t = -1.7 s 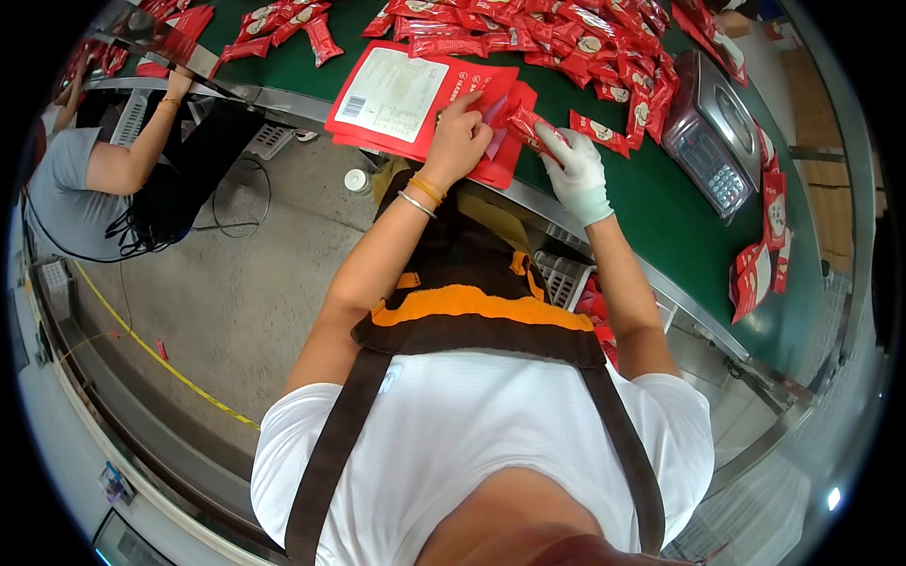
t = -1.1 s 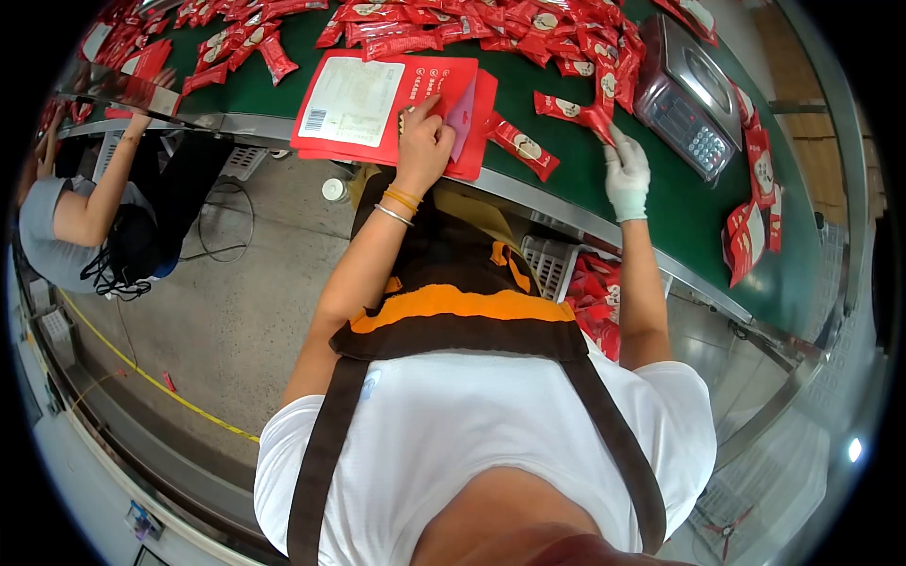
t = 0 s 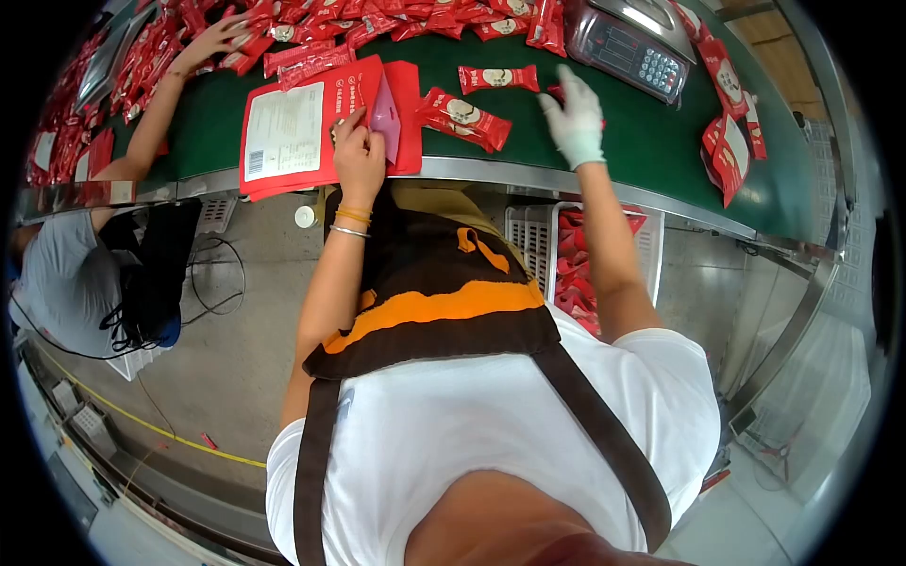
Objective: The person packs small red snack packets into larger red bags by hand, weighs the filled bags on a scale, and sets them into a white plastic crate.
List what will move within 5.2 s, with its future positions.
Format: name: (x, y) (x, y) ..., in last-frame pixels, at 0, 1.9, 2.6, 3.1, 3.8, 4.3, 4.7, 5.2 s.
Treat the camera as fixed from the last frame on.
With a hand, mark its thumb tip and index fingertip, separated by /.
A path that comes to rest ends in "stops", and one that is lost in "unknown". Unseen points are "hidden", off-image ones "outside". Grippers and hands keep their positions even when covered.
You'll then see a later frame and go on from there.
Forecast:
large red bag with white label: (319, 127) (343, 129) (382, 132) (364, 122) (366, 122) (366, 123) (361, 127) (355, 125)
small red snack packet: (561, 98) (584, 114) stops
left hand: (373, 129)/(369, 141) (442, 120)/(434, 130) (366, 87)/(363, 77) (338, 101)/(325, 66) (343, 99)/(327, 74) (340, 96)/(326, 74) (346, 96)/(324, 69) (352, 100)/(337, 76)
right hand: (549, 96)/(568, 74) (403, 134)/(396, 130) (386, 136)/(380, 132) (378, 135)/(374, 132) (531, 18)/outside (519, 94)/(495, 67) (425, 110)/(412, 88) (443, 31)/(443, 27)

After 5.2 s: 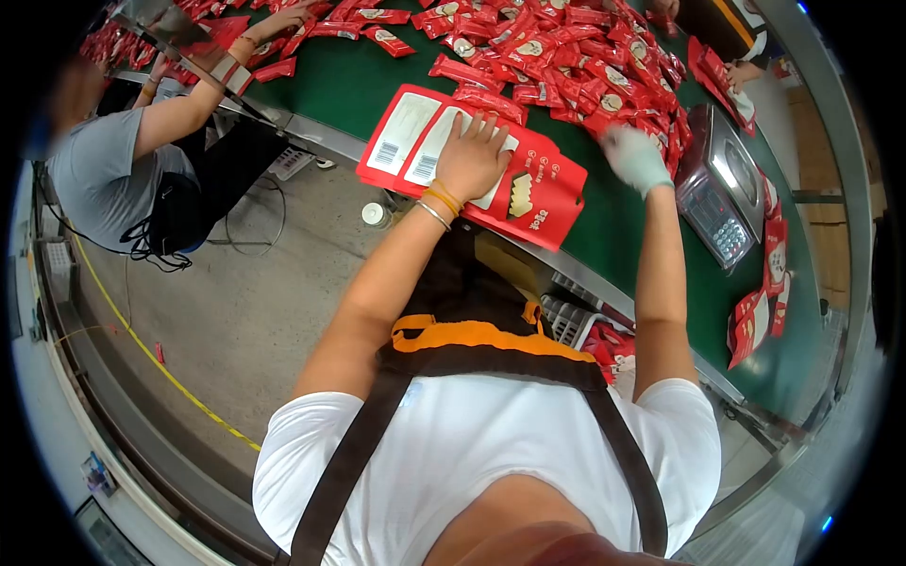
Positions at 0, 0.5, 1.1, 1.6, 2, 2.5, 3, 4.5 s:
small red snack packet: (490, 103) (453, 70) (602, 142) hidden hidden hidden hidden hidden
small red snack packet: (466, 74) (461, 49) (613, 136) hidden hidden hidden hidden hidden
left hand: (506, 151)/(502, 122) (505, 149)/(500, 124) (503, 147)/(499, 121) (501, 146)/(506, 116) (505, 153)/(511, 123) (505, 153)/(513, 125) (504, 152)/(511, 125) (538, 148)/(533, 141)
right hand: (605, 139)/(603, 134) (471, 69)/(466, 39) (600, 156)/(617, 124) (545, 188)/(543, 165) (532, 173)/(527, 156) (584, 179)/(583, 184) (628, 108)/(636, 95) (522, 163)/(513, 152)

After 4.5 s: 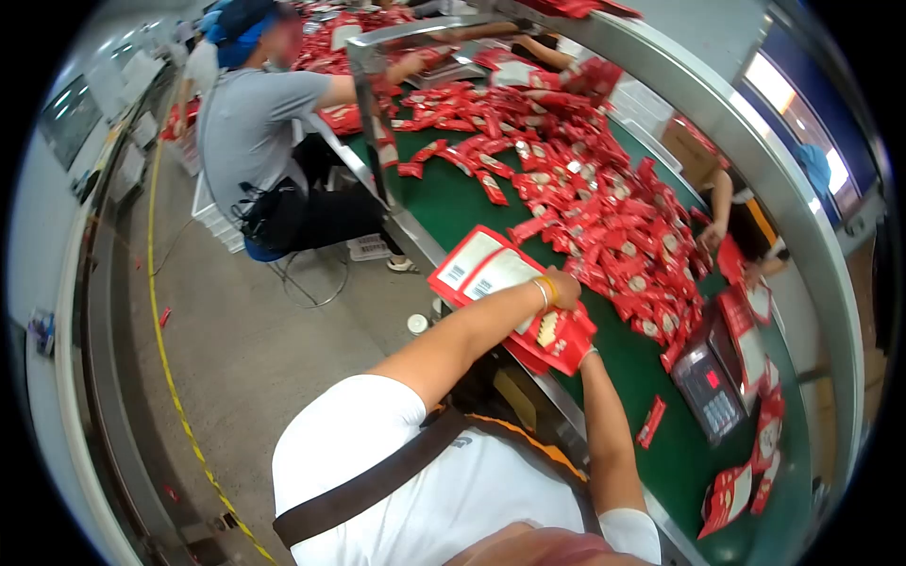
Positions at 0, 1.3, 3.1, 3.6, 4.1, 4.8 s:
large red bag with white label: (529, 307) (737, 368) (747, 384) outside outside hidden
left hand: (571, 306)/(569, 300) (555, 348)/(559, 335) (553, 345)/(558, 337) (552, 348)/(558, 341) (551, 347)/(559, 337) (536, 344)/(549, 327)
right hand: (555, 316)/(551, 306) (733, 407)/(720, 398) (744, 385)/(757, 379) outside (483, 549)/(499, 550) (648, 481)/(651, 482)

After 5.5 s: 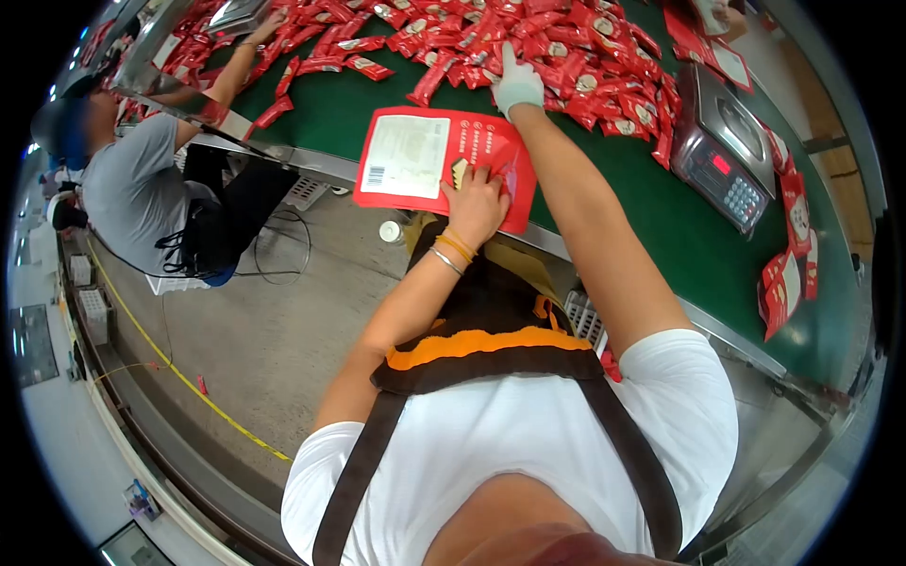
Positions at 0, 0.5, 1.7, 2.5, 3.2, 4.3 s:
large red bag with white label: (442, 160) (443, 160) (438, 157) (475, 182) (457, 139) (457, 154)
small red snack packet: (626, 201) (584, 177) hidden hidden hidden hidden
left hand: (505, 193)/(496, 176) (498, 156)/(486, 150) (497, 161)/(493, 162) unknown
right hand: (497, 72)/(505, 41) (594, 197)/(592, 154) (522, 206)/(510, 183) (479, 181)/(473, 155) (477, 149)/(472, 126) (474, 158)/(469, 137)

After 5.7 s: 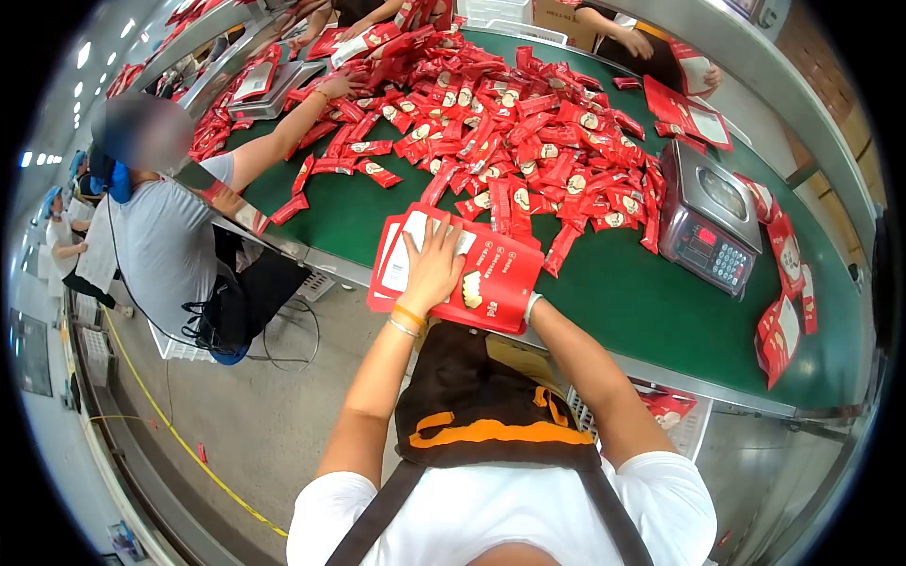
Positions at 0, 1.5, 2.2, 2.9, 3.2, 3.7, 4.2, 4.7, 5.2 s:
pair of small red snack packets: hidden (601, 285) (554, 301) hidden hidden hidden hidden hidden hidden
bunch of small red snack packets: hidden hidden hidden hidden (572, 184) (565, 231) (578, 274) hidden hidden
left hand: (461, 255)/(458, 222) (472, 255)/(466, 228) (470, 252)/(462, 225) (483, 258)/(477, 226) (480, 257)/(474, 228) (476, 256)/(470, 227) (467, 247)/(457, 221) stops
right hand: (476, 295)/(467, 276) (610, 296)/(611, 272) (563, 315)/(554, 292) (569, 222)/(567, 217) (557, 198)/(569, 178) (557, 249)/(570, 215) (586, 297)/(592, 263) (500, 267)/(494, 253) (491, 267)/(481, 253)

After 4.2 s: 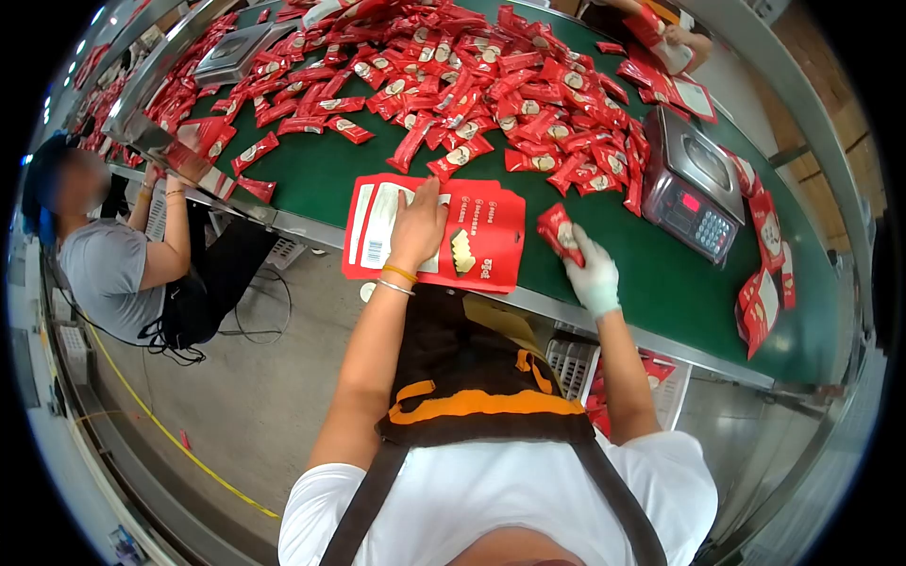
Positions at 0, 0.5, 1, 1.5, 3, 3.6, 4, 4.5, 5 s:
large red bag with white label: (442, 235) (439, 233) (440, 233) (443, 235) (439, 230) (439, 236) (482, 225) (718, 180) (728, 188)
left hand: (443, 204)/(433, 176) (445, 209)/(439, 176) (442, 207)/(436, 175) (455, 215)/(452, 183) (455, 214)/(448, 184) (471, 197)/(465, 190) (551, 200)/(549, 190) (491, 255)/(486, 234) (489, 253)/(485, 235)
right hand: (569, 257)/(576, 222) (478, 225)/(472, 211) (468, 224)/(458, 210) (479, 242)/(466, 229) (470, 251)/(454, 228) (497, 228)/(494, 209) (541, 223)/(540, 216) (739, 202)/(733, 207) (703, 287)/(702, 286)

